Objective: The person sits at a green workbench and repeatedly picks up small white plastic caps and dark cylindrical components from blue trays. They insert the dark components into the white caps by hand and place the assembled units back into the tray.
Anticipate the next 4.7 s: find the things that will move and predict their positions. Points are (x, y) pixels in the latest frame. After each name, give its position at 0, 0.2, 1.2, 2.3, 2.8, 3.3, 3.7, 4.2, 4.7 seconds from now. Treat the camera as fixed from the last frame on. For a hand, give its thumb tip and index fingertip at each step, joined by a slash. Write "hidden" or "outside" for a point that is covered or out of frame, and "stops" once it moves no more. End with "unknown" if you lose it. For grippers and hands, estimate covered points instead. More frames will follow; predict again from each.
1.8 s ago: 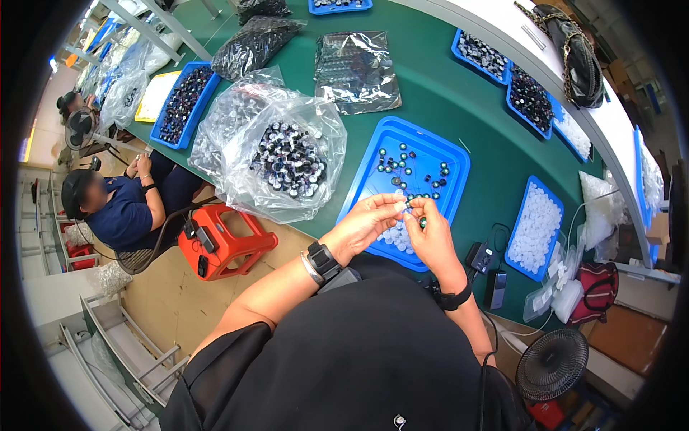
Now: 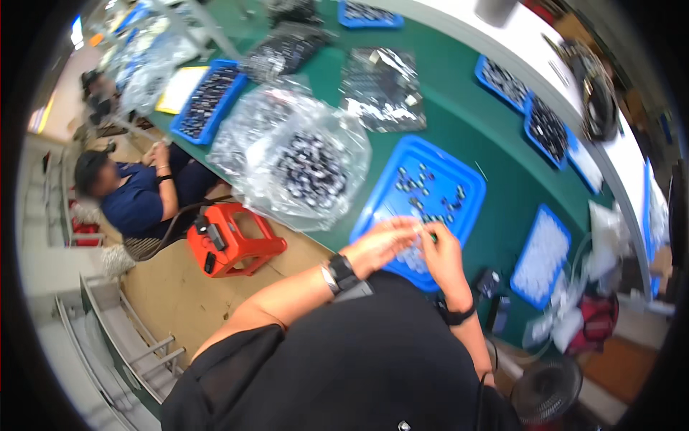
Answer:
dark cylindrical component: (434, 237) hidden hidden hidden hidden hidden (425, 233) (410, 221) (413, 222)
right hand: (424, 234)/(425, 234) (423, 236)/(423, 236) (422, 225)/(421, 226) (427, 218)/(420, 216) (427, 219)/(420, 221) (429, 224)/(430, 221) (430, 217)/(430, 218) (423, 219)/(422, 219) (422, 219)/(419, 222)

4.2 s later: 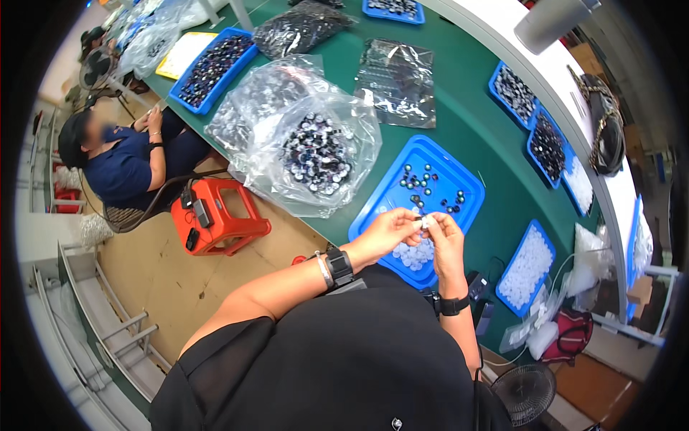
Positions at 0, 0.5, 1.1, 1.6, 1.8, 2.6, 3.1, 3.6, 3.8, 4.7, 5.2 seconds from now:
left hand: (419, 223)/(421, 222) (420, 228)/(421, 223) (422, 228)/(424, 223) (421, 232)/(423, 222) (421, 225)/(424, 220) (404, 222)/(412, 233) (342, 163)/(351, 167) (382, 220)/(385, 211) (383, 219)/(386, 210) (404, 220)/(406, 225) (407, 207)/(410, 212)
right hand: (430, 219)/(429, 219) (429, 219)/(425, 222) (431, 220)/(430, 226) (429, 222)/(431, 228) (433, 219)/(431, 225) (405, 235)/(411, 230) (418, 210)/(421, 204) (417, 211)/(425, 204) (424, 209)/(430, 206) (410, 220)/(409, 222) (417, 221)/(415, 224)

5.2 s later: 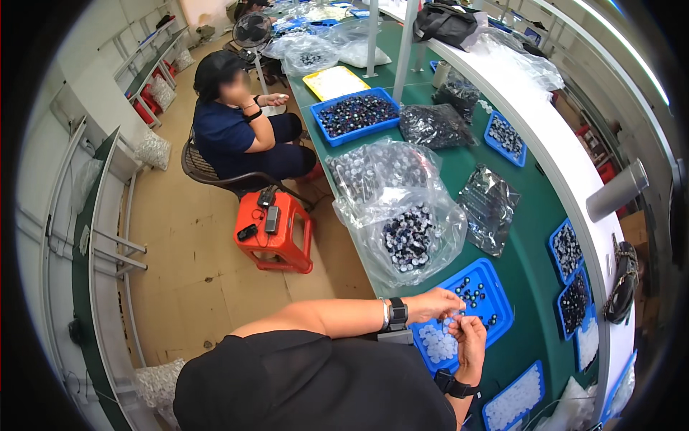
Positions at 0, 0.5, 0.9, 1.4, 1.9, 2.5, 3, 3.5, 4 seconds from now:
small white plastic cap: (459, 314) (474, 320) (475, 320) (466, 309) stops
dark cylindrical component: hidden hidden (488, 342) (479, 339) (477, 335) stops
left hand: (464, 304)/(462, 309) (473, 310)/(479, 316) (474, 313)/(480, 318) (473, 295)/(473, 311) (469, 294)/(475, 311) unknown
right hand: (466, 317)/(463, 320) (485, 329)/(483, 332) (484, 330)/(484, 332) (476, 324)/(478, 325) stops

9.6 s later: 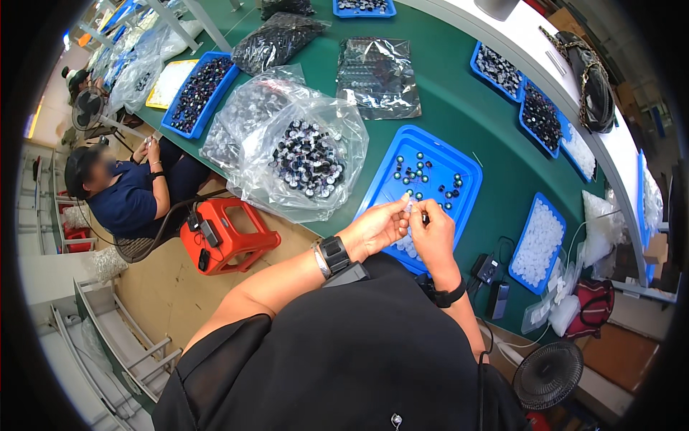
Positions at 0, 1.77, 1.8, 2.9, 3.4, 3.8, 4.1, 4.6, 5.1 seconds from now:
dark cylindrical component: (425, 218) hidden hidden (414, 205) (409, 207) (407, 203) hidden hidden hidden
left hand: (404, 196)/(413, 208) (414, 213)/(408, 207) (415, 213)/(409, 207) (415, 214)/(415, 207) (411, 211)/(414, 209) (400, 199)/(411, 207) (381, 217)/(389, 228) (359, 182)/(364, 184) (393, 238)/(392, 230)
right hand: (416, 210)/(419, 211) (414, 203)/(413, 204) (416, 202)/(415, 203) (422, 199)/(420, 205) (419, 199)/(416, 205) (403, 208)/(404, 200) (378, 230)/(388, 230) (426, 196)/(427, 196) (396, 221)/(401, 222)

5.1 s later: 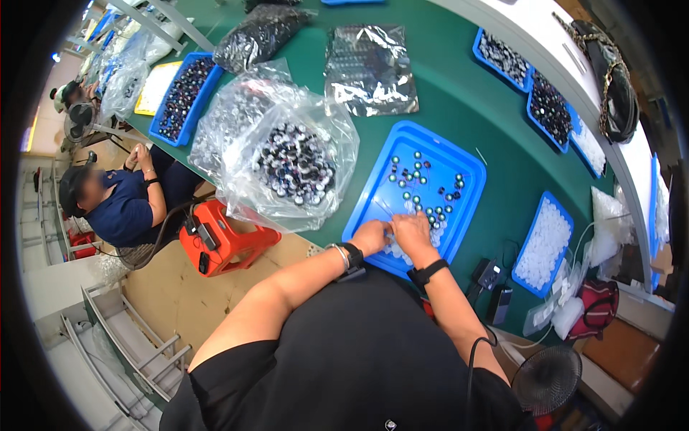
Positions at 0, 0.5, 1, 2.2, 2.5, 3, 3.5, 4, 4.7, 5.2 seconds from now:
small white plastic cap: hidden (385, 214) (392, 201) (397, 205) (394, 207) (380, 196) (390, 209) (393, 205) (394, 212) (398, 208)
dark cylindrical component: hidden hidden (432, 212) hidden hidden hidden (422, 239) (429, 232) (427, 230) (419, 227)
left hand: (390, 242)/(389, 233) (386, 219)/(387, 211) (389, 192)/(395, 202) (395, 198)/(397, 208) (391, 198)/(397, 209) (375, 190)/(387, 196) (381, 202)/(395, 200) (383, 200)/(397, 199) (387, 203)/(397, 206) (392, 205)/(397, 204)
right hand: (393, 224)/(398, 225) (398, 226)/(402, 224) (418, 210)/(419, 204) (403, 224)/(402, 217) (402, 222)/(403, 221) (411, 213)/(410, 213) (404, 224)/(404, 219) (408, 220)/(405, 217) stops

